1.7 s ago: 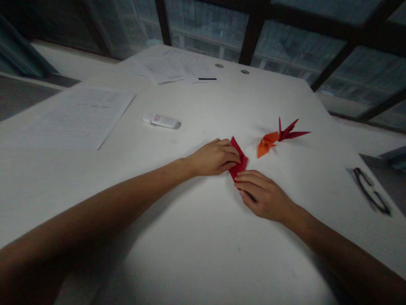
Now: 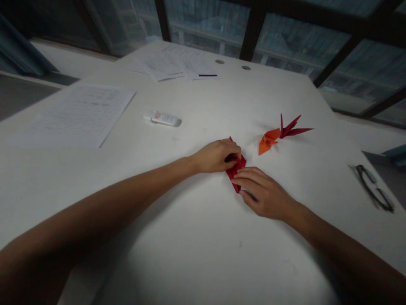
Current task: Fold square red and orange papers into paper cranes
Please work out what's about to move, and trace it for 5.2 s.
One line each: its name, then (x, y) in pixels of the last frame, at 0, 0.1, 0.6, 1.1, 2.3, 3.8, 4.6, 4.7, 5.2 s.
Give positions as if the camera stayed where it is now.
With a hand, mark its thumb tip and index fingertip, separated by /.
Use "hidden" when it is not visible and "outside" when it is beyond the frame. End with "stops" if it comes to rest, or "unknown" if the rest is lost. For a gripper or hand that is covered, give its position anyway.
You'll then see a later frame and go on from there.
left hand: (234, 163)/(238, 164) (230, 167)/(238, 168) (230, 162)/(240, 162) (228, 159)/(237, 163) (236, 166)/(232, 168) (232, 169)/(230, 165) (235, 156)/(239, 147) (238, 160)/(241, 149) (240, 154)/(236, 152)
right hand: (244, 192)/(231, 185) (244, 192)/(230, 184) (241, 184)/(234, 170) (241, 184)/(233, 170) (257, 174)/(250, 168) (257, 177)/(247, 172) (254, 166)/(257, 159) (252, 168)/(257, 159) (253, 170)/(255, 160)

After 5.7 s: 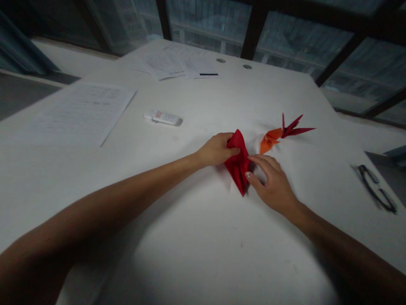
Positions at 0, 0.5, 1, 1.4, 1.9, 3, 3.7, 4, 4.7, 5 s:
partly folded red paper: (238, 162) (236, 163) (237, 160) (238, 161) (237, 161) (239, 168) (241, 168) (240, 169) (238, 172) (237, 172)
left hand: (239, 151)/(238, 151) (242, 149)/(236, 150) (244, 138)/(242, 136) (223, 151)/(245, 125) (234, 154)/(241, 131) (234, 157)/(239, 158) (234, 165)/(237, 158) (234, 166)/(239, 160) (232, 167)/(237, 170) (236, 179)/(238, 173)
right hand: (247, 173)/(247, 159) (242, 180)/(238, 165) (247, 177)/(240, 167) (258, 169)/(244, 169) (243, 179)/(247, 169) (243, 180)/(238, 170) (249, 172)/(250, 167) (249, 172)/(248, 169) (241, 182)/(240, 170) (246, 178)/(241, 174)

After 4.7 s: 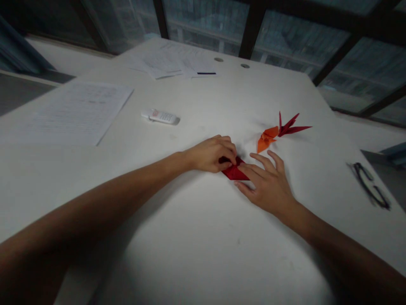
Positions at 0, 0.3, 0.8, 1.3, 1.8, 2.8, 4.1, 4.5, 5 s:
partly folded red paper: (235, 170) (234, 170) (237, 172) (235, 170) (234, 168) (241, 173) (244, 160) (237, 165) (239, 164)
left hand: (229, 165)/(234, 168) (233, 177)/(235, 171) (229, 170)/(236, 168) (233, 175)/(236, 169) (228, 167)/(229, 161) (238, 179)/(236, 172) (235, 155)/(243, 146) (225, 166)/(236, 164) (233, 171)/(232, 167)
right hand: (238, 181)/(237, 169) (243, 176)/(238, 172) (245, 174)/(242, 174) (241, 177)/(236, 174) (239, 178)/(237, 174) (246, 168)/(245, 164) (254, 171)/(247, 173) (249, 174)/(238, 174) (245, 176)/(240, 170)

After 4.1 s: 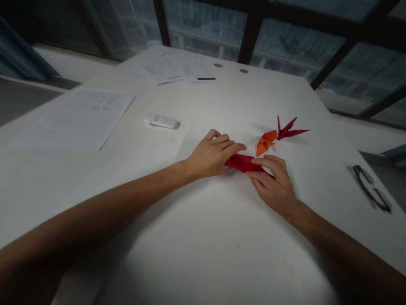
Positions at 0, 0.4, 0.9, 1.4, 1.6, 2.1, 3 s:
left hand: (234, 159)/(242, 150) (225, 170)/(236, 167) (233, 175)/(232, 171) (238, 171)/(232, 170) (238, 170)/(231, 170) (237, 171)/(231, 169) (238, 172)/(238, 170)
right hand: (253, 174)/(247, 176) (249, 178)/(237, 178) (245, 179)/(239, 174) (246, 171)/(245, 171) (247, 173)/(245, 172) (249, 171)/(245, 165) (247, 173)/(242, 170)

